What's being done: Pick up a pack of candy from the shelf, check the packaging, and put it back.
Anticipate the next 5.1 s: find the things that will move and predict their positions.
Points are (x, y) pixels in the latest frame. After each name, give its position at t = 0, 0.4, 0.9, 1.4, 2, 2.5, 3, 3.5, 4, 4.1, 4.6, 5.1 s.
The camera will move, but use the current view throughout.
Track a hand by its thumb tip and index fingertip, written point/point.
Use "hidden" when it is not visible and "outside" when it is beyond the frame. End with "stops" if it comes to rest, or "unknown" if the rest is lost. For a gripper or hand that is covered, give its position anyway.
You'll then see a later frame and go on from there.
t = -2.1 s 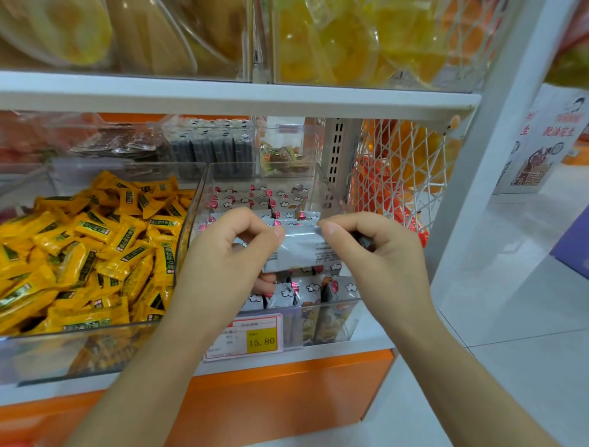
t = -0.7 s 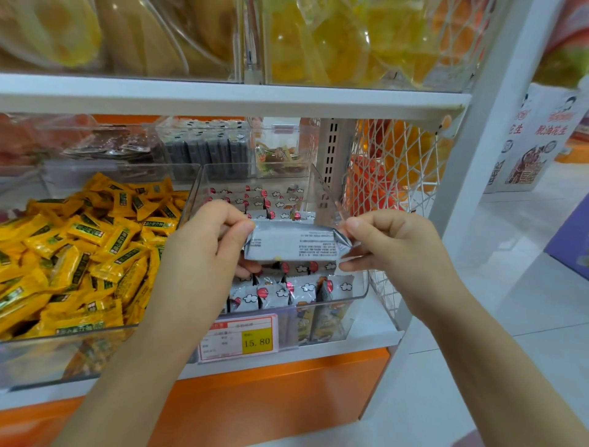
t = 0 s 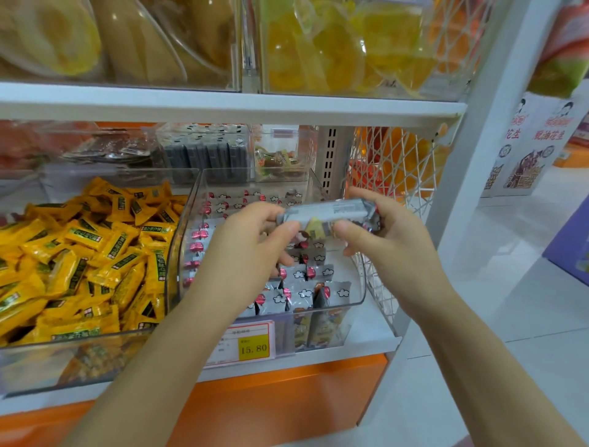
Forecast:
silver cartoon candy pack: (327, 219) (309, 186) (294, 210) hidden hidden hidden hidden hidden hidden hidden hidden hidden
silver cartoon candy pack: hidden hidden hidden (291, 195) (298, 176) (294, 226) (296, 222) (300, 229) (300, 235) (301, 237) (303, 251) (296, 248)
left hand: (293, 218)/(301, 215) (301, 226)/(287, 208) (295, 230)/(282, 210) (290, 232)/(278, 212) (279, 202)/(269, 189) (234, 215)/(257, 219) (239, 207)/(245, 238) (260, 232)/(282, 209) (264, 228)/(274, 201) (270, 232)/(278, 205) (285, 237)/(281, 238) (266, 223)/(274, 234)
right hand: (334, 222)/(345, 183) (314, 186)/(313, 172) (295, 206)/(289, 208) (292, 183)/(284, 179) (331, 158)/(329, 162) (335, 219)/(337, 229) (349, 221)/(339, 232) (348, 213)/(340, 213) (332, 230)/(330, 212) (332, 228)/(330, 219) (332, 225)/(331, 236) (329, 228)/(329, 237)

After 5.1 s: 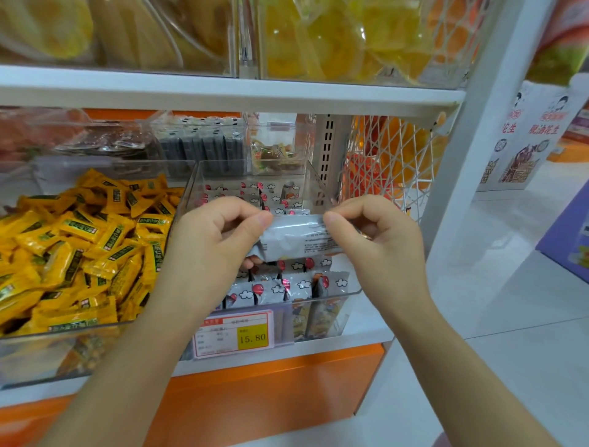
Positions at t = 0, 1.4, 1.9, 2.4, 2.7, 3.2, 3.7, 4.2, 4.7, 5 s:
silver cartoon candy pack: (294, 238) (285, 222) (319, 187) (293, 180) (288, 202) hidden hidden hidden hidden hidden
silver cartoon candy pack: hidden hidden hidden hidden hidden (289, 192) (293, 176) (287, 208) stops
left hand: (265, 212)/(273, 223) (253, 209)/(265, 195) (286, 199)/(274, 174) (284, 220)/(280, 199) (279, 219)/(275, 210) (272, 215)/(265, 227) (269, 213)/(266, 199) (244, 208)/(256, 203) (230, 195)/(244, 199) (235, 194)/(237, 200)
right hand: (327, 217)/(328, 226) (318, 232)/(309, 215) (338, 188)/(336, 165) (296, 174)/(297, 163) (296, 189)/(279, 195) (289, 182)/(296, 180) (297, 153)/(308, 155) (330, 194)/(332, 196) (338, 198)/(339, 208) (340, 196)/(335, 202)

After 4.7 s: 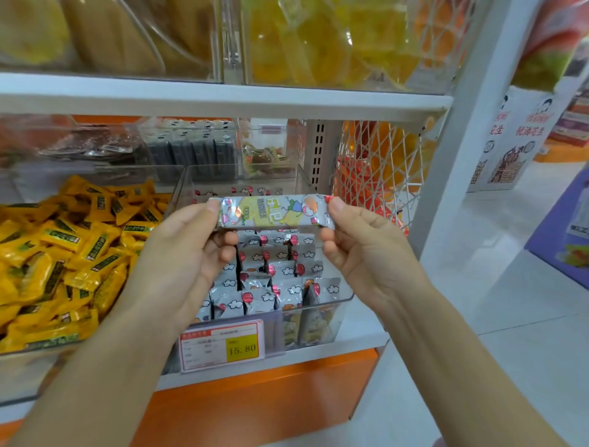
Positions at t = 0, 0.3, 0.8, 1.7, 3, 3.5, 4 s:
silver cartoon candy pack: (273, 212) (278, 212) (288, 216) (292, 239) (295, 229) (317, 181) (313, 168)
left hand: (218, 202)/(232, 206) (222, 201)/(225, 207) (237, 216)/(239, 211) (257, 240)/(262, 218) (265, 230)/(268, 210) (273, 205)/(262, 197) (291, 195)/(281, 189)
right hand: (328, 205)/(329, 214) (330, 202)/(325, 208) (344, 206)/(335, 197) (317, 224)/(309, 220) (331, 206)/(322, 202) (323, 178)/(330, 163) (319, 169)/(327, 154)

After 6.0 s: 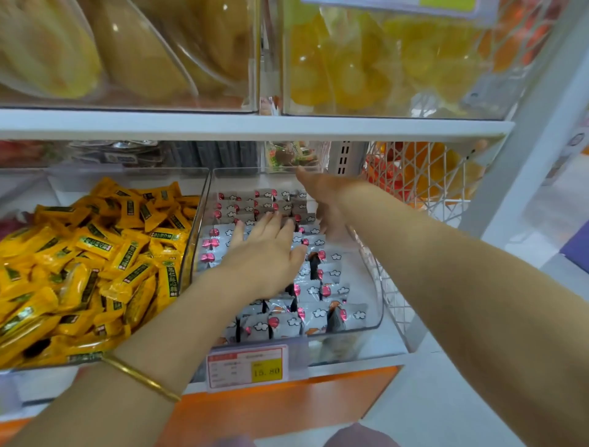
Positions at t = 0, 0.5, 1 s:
left hand: (301, 241)/(290, 214) (309, 280)/(304, 246) (307, 282)/(303, 245)
right hand: (294, 168)/(304, 189) (299, 223)/(321, 236) (312, 247)/(307, 265)

